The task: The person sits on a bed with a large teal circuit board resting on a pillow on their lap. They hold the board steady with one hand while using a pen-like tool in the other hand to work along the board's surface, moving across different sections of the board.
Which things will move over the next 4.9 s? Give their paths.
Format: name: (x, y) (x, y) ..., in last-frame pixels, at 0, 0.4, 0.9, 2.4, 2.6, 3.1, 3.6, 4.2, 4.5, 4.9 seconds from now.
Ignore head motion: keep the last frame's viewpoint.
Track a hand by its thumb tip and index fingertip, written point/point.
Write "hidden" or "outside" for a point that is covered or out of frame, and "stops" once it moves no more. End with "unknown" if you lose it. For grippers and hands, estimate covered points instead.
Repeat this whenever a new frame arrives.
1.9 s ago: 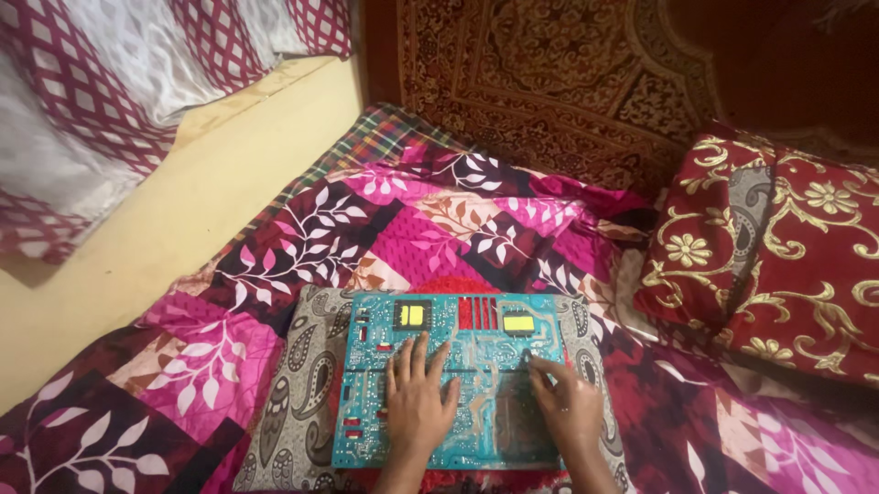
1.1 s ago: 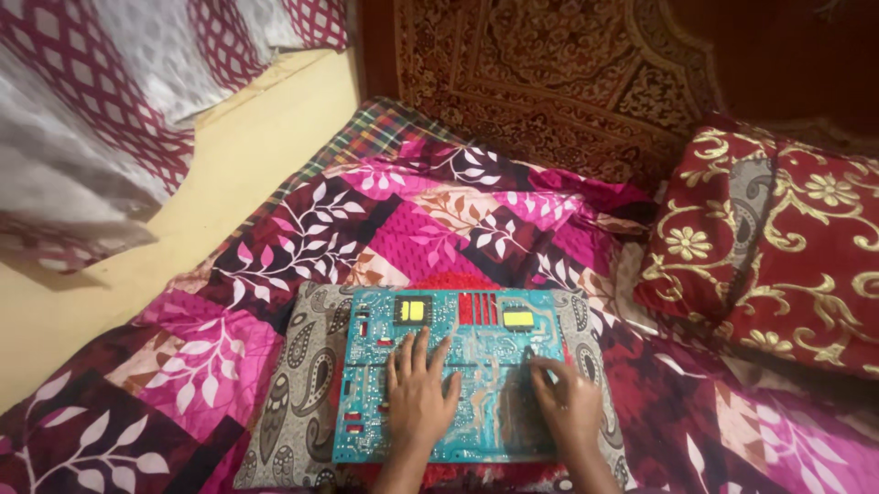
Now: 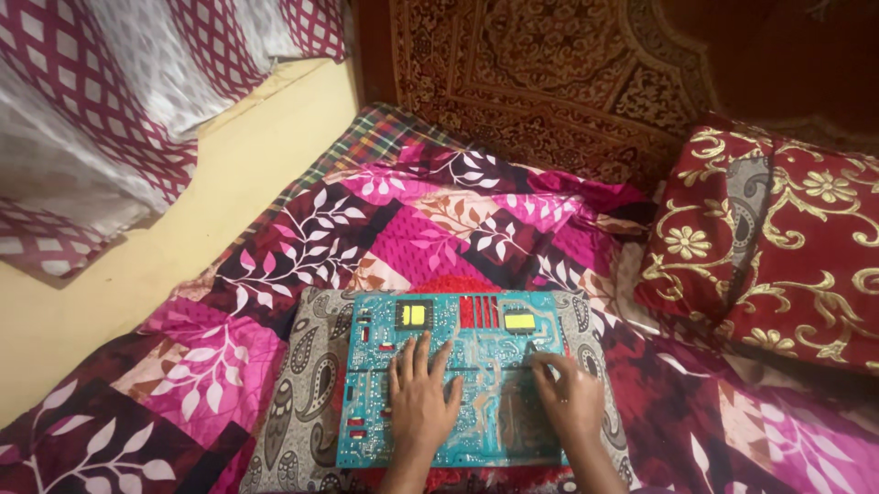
thin dark pen-like tool: (548, 365) (546, 363) (545, 364) (540, 368) (540, 370) (540, 376) (574, 361) (558, 380) (548, 382) (545, 391)
right hand: (534, 367)/(537, 358) (533, 365)/(536, 354) (531, 363)/(534, 353) (525, 368)/(529, 355) (527, 373)/(531, 360) (528, 380)/(530, 368) (581, 334)/(564, 362) (555, 380)/(544, 365) (562, 390)/(544, 366) (558, 393)/(542, 377)

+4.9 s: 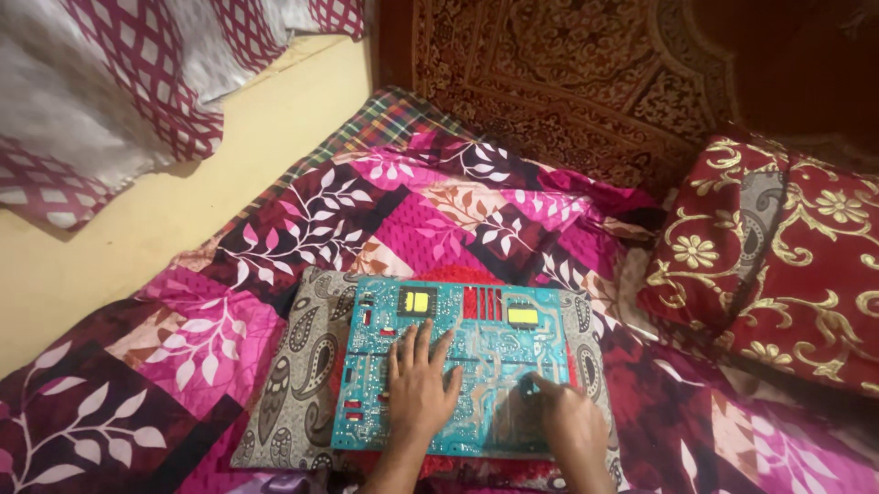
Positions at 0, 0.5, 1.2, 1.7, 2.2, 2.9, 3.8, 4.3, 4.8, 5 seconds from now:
thin dark pen-like tool: (536, 388) (523, 381) (522, 384) (516, 395) (514, 400) (512, 387) (510, 394) (512, 397) (512, 389) (509, 386)
right hand: (548, 391)/(534, 375) (530, 392)/(520, 366) (526, 385)/(521, 375) (520, 406)/(511, 387) (524, 404)/(510, 387) (517, 389)/(506, 375) (511, 397)/(505, 385) (512, 395)/(506, 384) (503, 396)/(502, 381) (505, 389)/(501, 375)

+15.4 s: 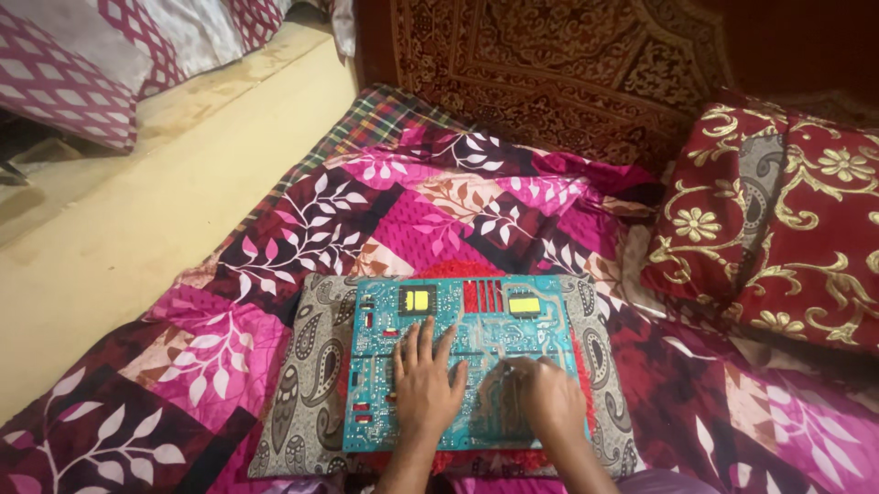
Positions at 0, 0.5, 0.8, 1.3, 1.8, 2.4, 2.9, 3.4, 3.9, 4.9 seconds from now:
thin dark pen-like tool: (516, 369) (520, 363) (518, 367) (538, 354) (583, 363) (567, 353) (560, 366) (554, 366) (549, 364) (550, 353)
right hand: (520, 373)/(510, 363) (519, 366)/(512, 356) (516, 370)/(506, 359) (539, 367)/(538, 351) (579, 366)/(570, 331) (538, 344)/(537, 329) (532, 348)/(530, 339) (522, 361)/(520, 354) (522, 357)/(520, 352) (521, 348)/(522, 342)

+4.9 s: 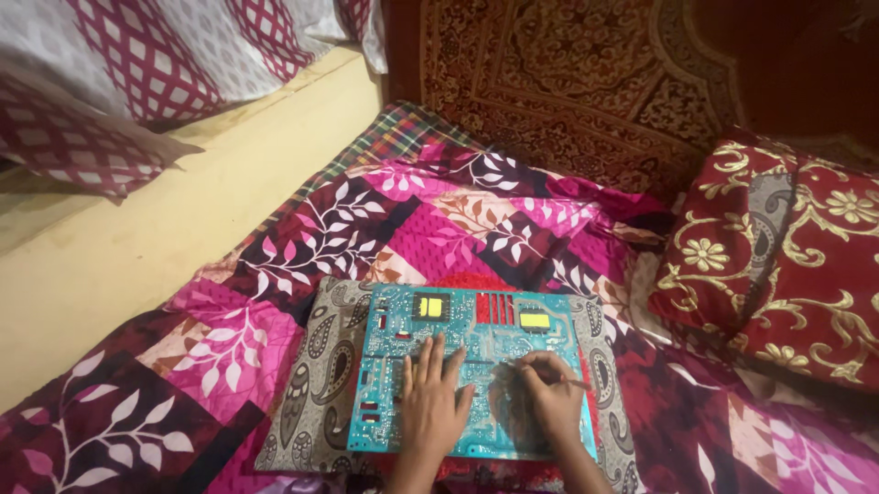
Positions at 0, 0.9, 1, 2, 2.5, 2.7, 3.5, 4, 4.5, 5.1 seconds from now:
thin dark pen-like tool: (552, 375) (530, 364) (530, 364) (526, 366) (522, 364) (522, 364) stops
left hand: (473, 383)/(458, 345) (451, 378)/(433, 340) (451, 376)/(433, 341) (447, 380)/(431, 341) stops
right hand: (523, 367)/(524, 361) (501, 364)/(500, 363) (499, 363)/(500, 363) (499, 367)/(500, 366) (494, 369)/(499, 370) (495, 366)/(499, 367) (490, 370)/(496, 374) (496, 369)/(498, 368) (489, 370)/(492, 371) (489, 370)/(489, 368)

